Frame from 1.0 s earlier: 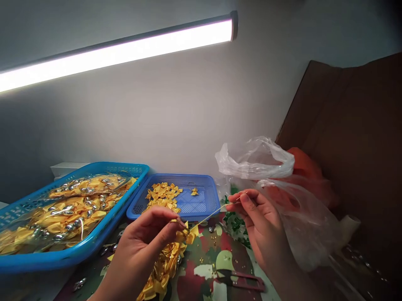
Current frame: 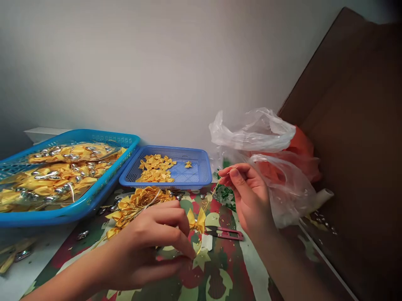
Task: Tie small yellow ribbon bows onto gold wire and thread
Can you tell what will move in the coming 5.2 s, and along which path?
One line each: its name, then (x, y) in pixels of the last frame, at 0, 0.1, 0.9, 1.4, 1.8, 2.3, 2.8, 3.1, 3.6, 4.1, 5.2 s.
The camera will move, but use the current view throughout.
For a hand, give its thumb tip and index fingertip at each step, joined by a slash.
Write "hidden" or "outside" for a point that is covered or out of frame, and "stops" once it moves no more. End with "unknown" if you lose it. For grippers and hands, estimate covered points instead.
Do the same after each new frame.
yellow ribbon bow with gold thread: (197, 222) (198, 223) (194, 217) (185, 218) (187, 223) (178, 220) (183, 216) (185, 217) (180, 224) (175, 228) hidden
left hand: (189, 258)/(196, 270) (190, 250)/(198, 251) (185, 202)/(178, 221) (190, 200)/(192, 199) (192, 208)/(190, 216) (187, 200)/(188, 214) (186, 201)/(186, 217) (187, 203)/(182, 220) (188, 203)/(182, 223) (189, 208)/(191, 224) (190, 214)/(187, 233)
right hand: (230, 168)/(230, 173) (228, 170)/(228, 174) (198, 189)/(198, 195) (189, 200)/(187, 207) (188, 200)/(185, 200) (191, 200)/(194, 208) (194, 197)/(188, 202) (193, 198)/(189, 205) (194, 199)/(188, 204) (190, 203)/(185, 208) (190, 205)/(186, 211)

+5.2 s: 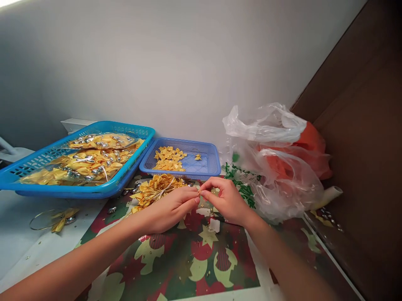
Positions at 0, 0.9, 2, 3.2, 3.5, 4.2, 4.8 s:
left hand: (203, 197)/(199, 214) (205, 230)/(203, 248) (194, 235)/(198, 234) (193, 239)/(195, 244) (193, 240)/(198, 245) (200, 239)/(201, 244) (194, 231)/(200, 229)
right hand: (202, 191)/(199, 196) (203, 232)/(202, 233) (204, 235)/(203, 241) (208, 232)/(207, 237) (209, 232)/(208, 237) (209, 230)/(208, 236) (212, 228)/(211, 233)

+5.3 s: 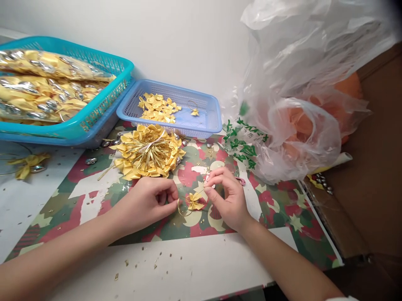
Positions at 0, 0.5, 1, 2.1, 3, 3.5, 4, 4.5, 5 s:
left hand: (178, 200)/(173, 207) (181, 194)/(185, 202) (189, 202)/(194, 205) (189, 186)/(191, 193) (188, 185)/(190, 192) (187, 189)/(187, 196) (190, 192)/(189, 199) (186, 189)/(187, 195) (183, 182)/(183, 189)
right hand: (206, 187)/(205, 192) (207, 190)/(206, 196) (198, 200)/(196, 205) (192, 194)/(188, 200) (189, 196)/(188, 201) (189, 202)/(188, 206) (192, 200)/(191, 204) (192, 201)/(191, 206) (195, 198)/(194, 205)

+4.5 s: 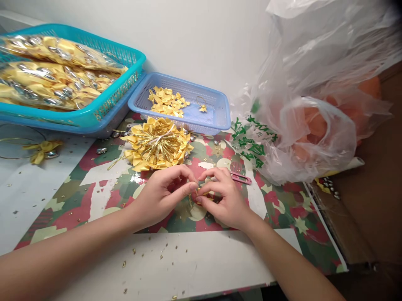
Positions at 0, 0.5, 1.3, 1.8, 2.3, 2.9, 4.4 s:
left hand: (195, 183)/(195, 190) (192, 177)/(191, 183) (194, 176)/(193, 182) (194, 176)/(194, 183) (193, 172)/(191, 179) stops
right hand: (198, 196)/(197, 201) (201, 193)/(200, 200) (202, 193)/(201, 198) (204, 191)/(202, 196) (206, 190)/(205, 196) (203, 195)/(205, 196) (199, 192)/(204, 199)

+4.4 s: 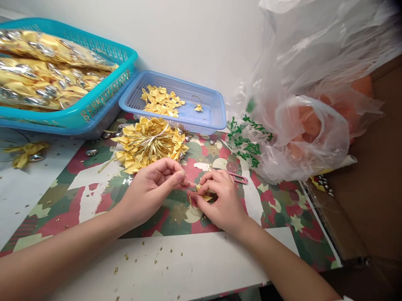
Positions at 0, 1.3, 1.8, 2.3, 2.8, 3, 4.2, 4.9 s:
yellow ribbon bow with gold thread: (203, 194) (201, 193) (201, 194) (207, 181) (198, 182) (198, 182) (199, 186) (199, 187)
left hand: (187, 172)/(183, 179) (188, 169)/(183, 175) (192, 185)/(190, 193) (187, 182)/(191, 180) (197, 187)/(196, 184) (194, 188)/(197, 183) (189, 184)/(189, 187) (187, 188)/(195, 189)
right hand: (194, 193)/(200, 200) (196, 198)/(201, 196) (194, 194)/(191, 191) (213, 175)/(215, 173) (201, 189)/(202, 189) (205, 187)/(203, 189) (209, 187)/(207, 193) (206, 188)/(204, 197)

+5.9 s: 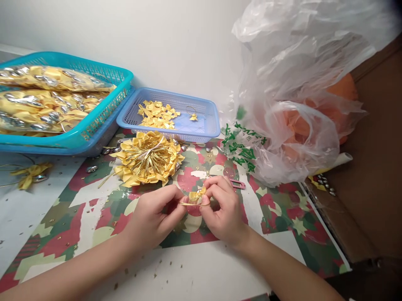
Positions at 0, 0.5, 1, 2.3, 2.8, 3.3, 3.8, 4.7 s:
yellow ribbon bow with gold thread: (197, 196) (195, 199) (191, 191) (189, 195) (189, 195) (189, 195) (192, 191) (194, 205)
pink thread snips: (230, 182) (230, 182) (225, 182) (206, 192) (205, 192) (205, 193) (246, 183) (215, 205)
left hand: (182, 199)/(179, 214) (189, 196)/(190, 196) (185, 193)/(185, 197) (190, 199)/(192, 193) (191, 199)/(192, 192) (191, 200)/(193, 192) (184, 195)/(187, 190) (183, 202)/(189, 205)
right hand: (207, 197)/(208, 208) (202, 199)/(203, 208) (226, 184)/(224, 180) (212, 195)/(207, 188) (211, 196)/(206, 189) (211, 196)/(205, 192) (219, 183)/(237, 193) (201, 206)/(205, 215)

